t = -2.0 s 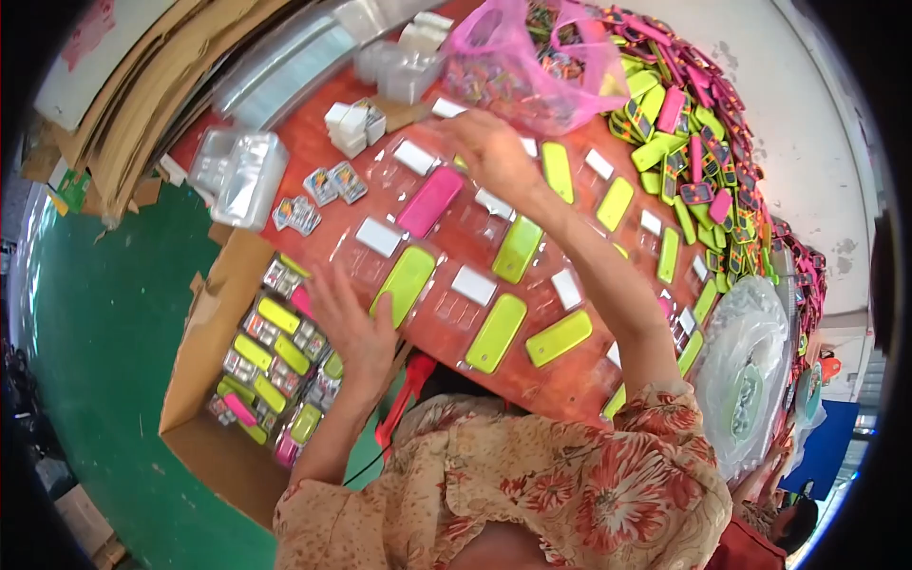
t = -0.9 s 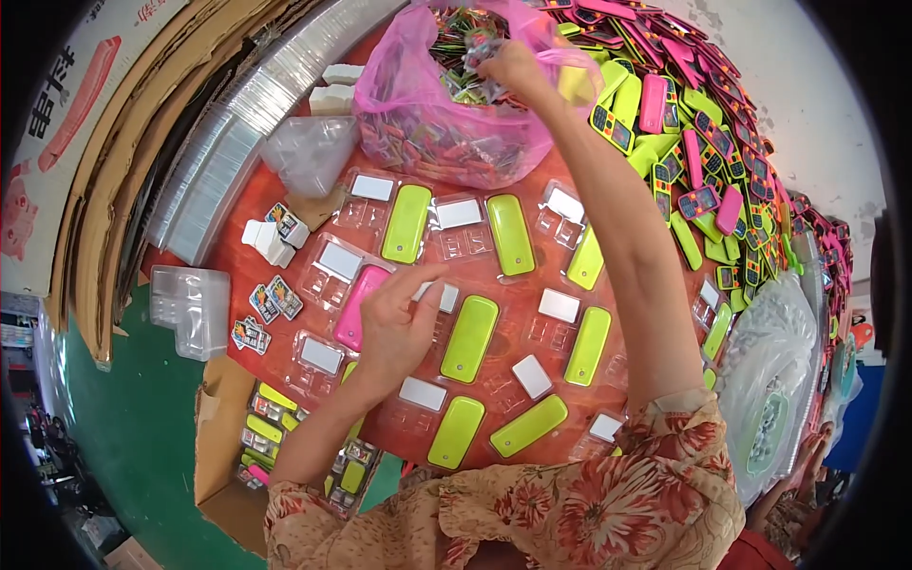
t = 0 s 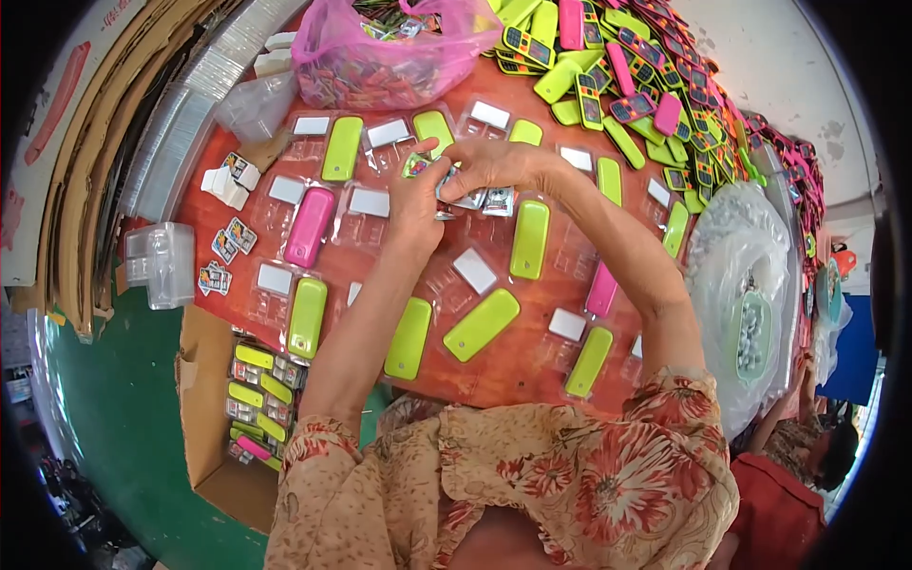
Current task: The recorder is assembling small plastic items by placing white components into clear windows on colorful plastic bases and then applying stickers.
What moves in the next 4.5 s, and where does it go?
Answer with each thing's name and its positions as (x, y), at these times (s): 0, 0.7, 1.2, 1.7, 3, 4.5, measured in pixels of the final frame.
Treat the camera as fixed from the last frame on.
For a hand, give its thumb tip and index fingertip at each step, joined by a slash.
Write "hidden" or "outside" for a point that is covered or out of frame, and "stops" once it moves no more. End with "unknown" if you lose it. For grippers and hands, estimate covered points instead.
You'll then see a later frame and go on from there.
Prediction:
bunch of colorful sticker packets: (463, 190) (490, 249) (541, 250) (520, 250) (503, 315) (570, 302)
red sticker packet: hidden hidden hidden (536, 365) (564, 312) hidden
orange sticker packet: hidden hidden hidden (554, 239) (541, 302) (644, 348)
left hand: (450, 161)/(441, 144) (499, 209)/(508, 205) (549, 225)/(551, 219) (534, 233)/(534, 222) (522, 311)/(520, 286) (596, 285)/(592, 277)
right hand: (444, 199)/(435, 190) (490, 204)/(484, 192) (574, 222)/(557, 206) (613, 288)/(613, 279) (577, 320)/(582, 310) (669, 246)/(668, 238)

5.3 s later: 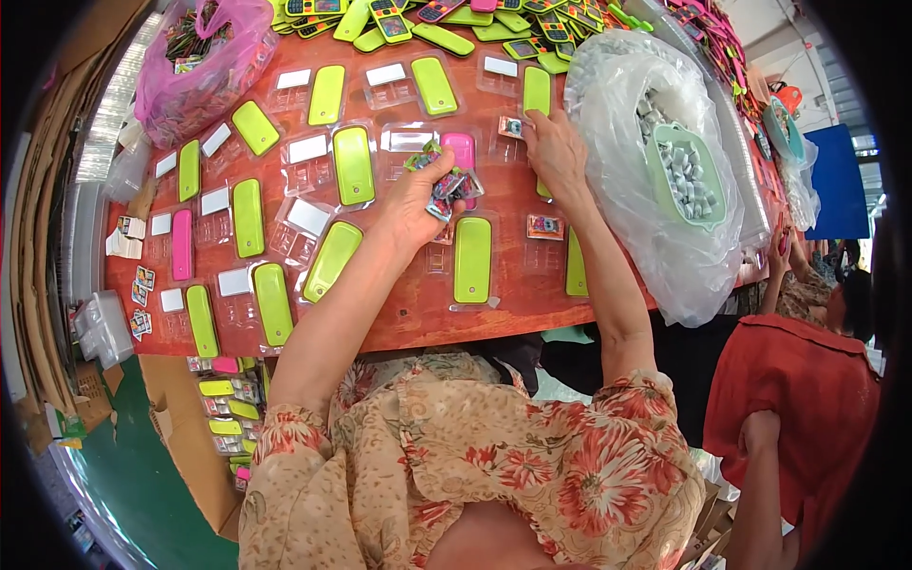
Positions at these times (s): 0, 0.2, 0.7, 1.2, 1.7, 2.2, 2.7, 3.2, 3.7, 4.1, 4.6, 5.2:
bunch of colorful sticker packets: (447, 182) (448, 170) (429, 156) (427, 155) (371, 153) (351, 149) (362, 166) (207, 259) (188, 380) (194, 377) (203, 386) (193, 339)
green sticker packet: hidden hidden hidden (411, 130) (385, 78) stops
small white card: hidden hidden hidden hidden hidden hidden hidden hidden hidden hidden (150, 318) (258, 229)
left hand: (453, 154)/(452, 156) (449, 139)/(451, 143) (443, 124)/(442, 125) (451, 134)/(441, 119) (378, 133)/(381, 123) (349, 120)/(358, 117) (373, 143)/(378, 141) (208, 242)/(214, 227) (176, 369)/(177, 355) (183, 367)/(183, 354) (192, 376)/(190, 365) (185, 326)/(192, 311)
right hand: (532, 129)/(535, 115) (487, 161)/(476, 150) (521, 60)/(523, 55) (427, 129)/(426, 126) (391, 86)/(391, 76) (430, 123)/(426, 112) (378, 143)/(377, 142) (217, 116)/(217, 114) (151, 274)/(157, 259) (158, 327)/(156, 310) (152, 309)/(151, 304) (289, 186)/(280, 175)

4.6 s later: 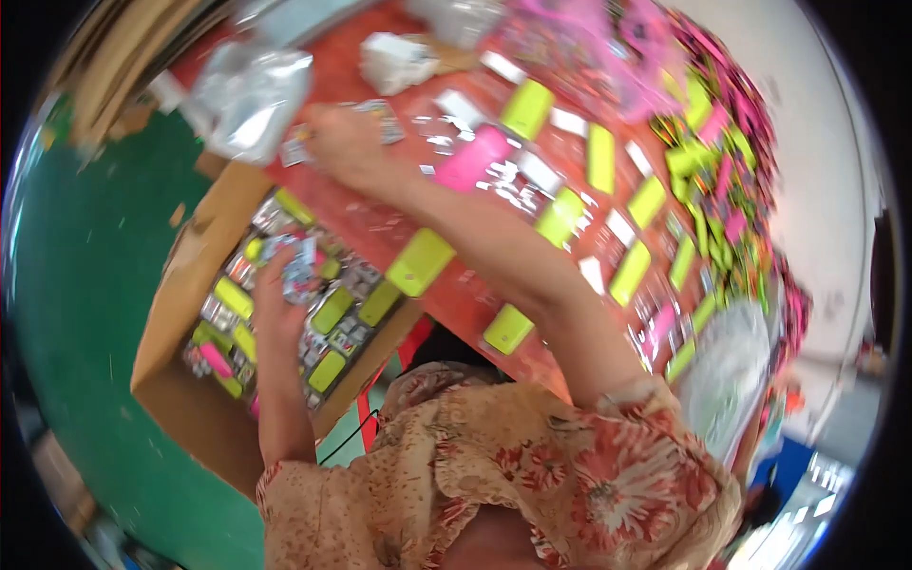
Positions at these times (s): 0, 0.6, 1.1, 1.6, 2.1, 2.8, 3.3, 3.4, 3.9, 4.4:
bunch of colorful sticker packets: (294, 266) (416, 258) (590, 299) (602, 326) (597, 308) (596, 212) (578, 210) (578, 216) (564, 214) (568, 218)
silver sticker packet: hidden hidden hidden hidden hidden (664, 167) (630, 150) (639, 158) stops
green sticker packet: hidden hidden hidden hidden hidden (623, 192) (603, 188) (607, 194) (612, 213) (624, 226)
small white card: (299, 140) (519, 214) (638, 273) (655, 284) hidden hidden hidden hidden hidden hidden
left hand: (293, 247)/(295, 231) (423, 238)/(433, 227) (609, 296)/(602, 295) (628, 312)/(621, 313) (616, 304)/(611, 299) (611, 197)/(605, 197) (591, 193)/(584, 196) (596, 198)/(589, 201) (582, 204)/(580, 198) (577, 198)/(584, 195)
right hand: (314, 136)/(314, 129) (601, 239)/(610, 230) (637, 288)/(639, 283) (650, 311)/(654, 306) (639, 289)/(638, 280) (661, 174)/(668, 172) (622, 160)/(624, 149) (613, 179)/(607, 165) (617, 213)/(621, 208) (582, 253)/(584, 227)

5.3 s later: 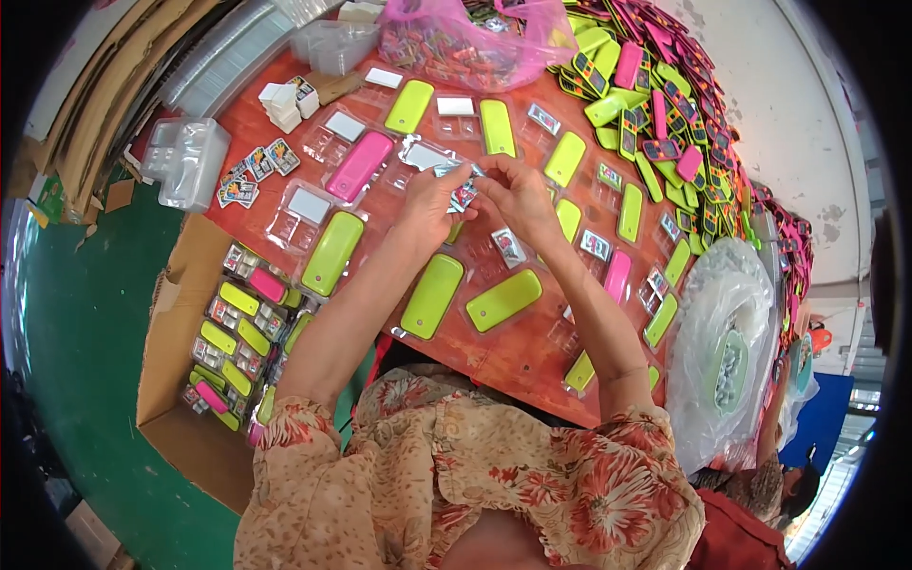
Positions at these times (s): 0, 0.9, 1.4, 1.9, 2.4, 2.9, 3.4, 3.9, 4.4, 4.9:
bunch of colorful sticker packets: (459, 187) (414, 151) (380, 156) hidden hidden hidden hidden hidden hidden hidden
small bunch of green sticker packets: hidden hidden hidden hidden hidden hidden (511, 20) (378, 112) (311, 169) (277, 193)
orange sticker packet: hidden hidden hidden hidden hidden hidden hidden (386, 97) (335, 131) (351, 126)
left hand: (469, 164)/(469, 169) (409, 136)/(428, 134) (377, 143)/(387, 142) (372, 100)/(376, 105) (263, 159)/(269, 150) (294, 151)/(302, 145) (369, 118)/(375, 113) (384, 103)/(396, 100) (323, 149)/(332, 149) (284, 174)/(291, 176)
right hand: (479, 186)/(478, 168) (431, 146)/(426, 136) (444, 150)/(445, 138) (406, 81)/(405, 71) (388, 70)/(389, 61) (452, 48)/(447, 41) (508, 21)/(512, 14) (393, 114)/(390, 107) (353, 139)/(355, 142) (362, 136)/(370, 128)

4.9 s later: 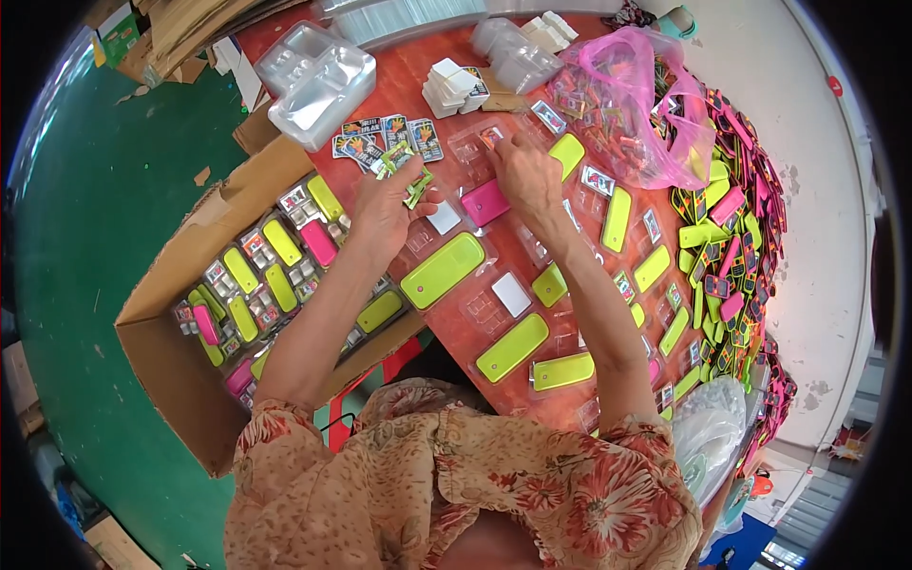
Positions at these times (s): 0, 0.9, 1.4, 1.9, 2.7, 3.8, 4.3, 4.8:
pale green plastic basket: (699, 475) (699, 475) (699, 475) (699, 475) (699, 475) (696, 499) (694, 497) (704, 515)
small bunch of green sticker packets: (402, 171) (387, 202) (445, 217) (525, 217) hidden hidden hidden hidden
green sticker packet: hidden hidden (523, 267) (486, 280) (513, 290) stops
left hand: (423, 158)/(423, 161) (389, 179)/(399, 184) (450, 198)/(458, 210) (537, 212)/(527, 211) (491, 224)/(514, 179) (586, 362)/(602, 352) (637, 456)/(644, 449) (660, 449)/(655, 435)
right hand: (499, 156)/(509, 152) (457, 214)/(459, 198) (531, 281)/(537, 269) (499, 298)/(513, 292) (521, 349)/(548, 307) (693, 485)/(700, 480) (664, 473)/(661, 473) (672, 487)/(671, 485)

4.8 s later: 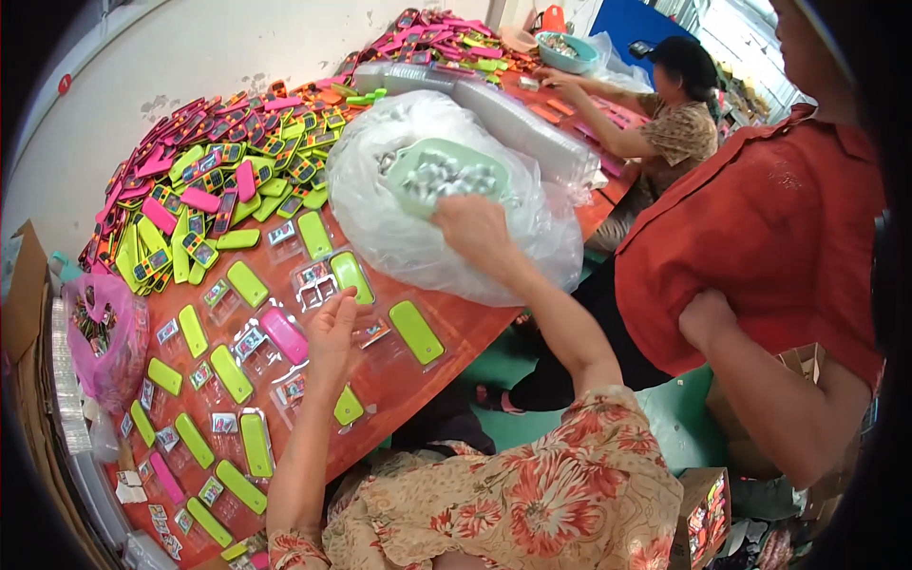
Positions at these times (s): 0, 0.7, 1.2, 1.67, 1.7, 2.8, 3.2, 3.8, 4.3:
pale green plastic basket: (449, 178) (251, 340) (230, 405) (240, 396) (240, 398) (250, 391) (247, 395) (254, 386) (238, 392)
small white rolled components: hidden hidden hidden hidden hidden (265, 366) (375, 340) (361, 357) (361, 357)
left hand: (353, 297)/(357, 289) (266, 377)/(249, 360) (215, 444)/(224, 420) (237, 429)/(243, 405) (235, 429)/(243, 403) (246, 403)/(253, 385) (233, 420)/(247, 394) (252, 401)/(246, 387) (232, 407)/(238, 388)
right hand: (441, 223)/(444, 221) (288, 380)/(299, 366) (244, 455)/(265, 434) (272, 441)/(288, 420) (272, 442)/(287, 419) (283, 367)/(265, 356) (389, 340)/(371, 332) (316, 397)/(299, 383) (288, 346)/(275, 349)

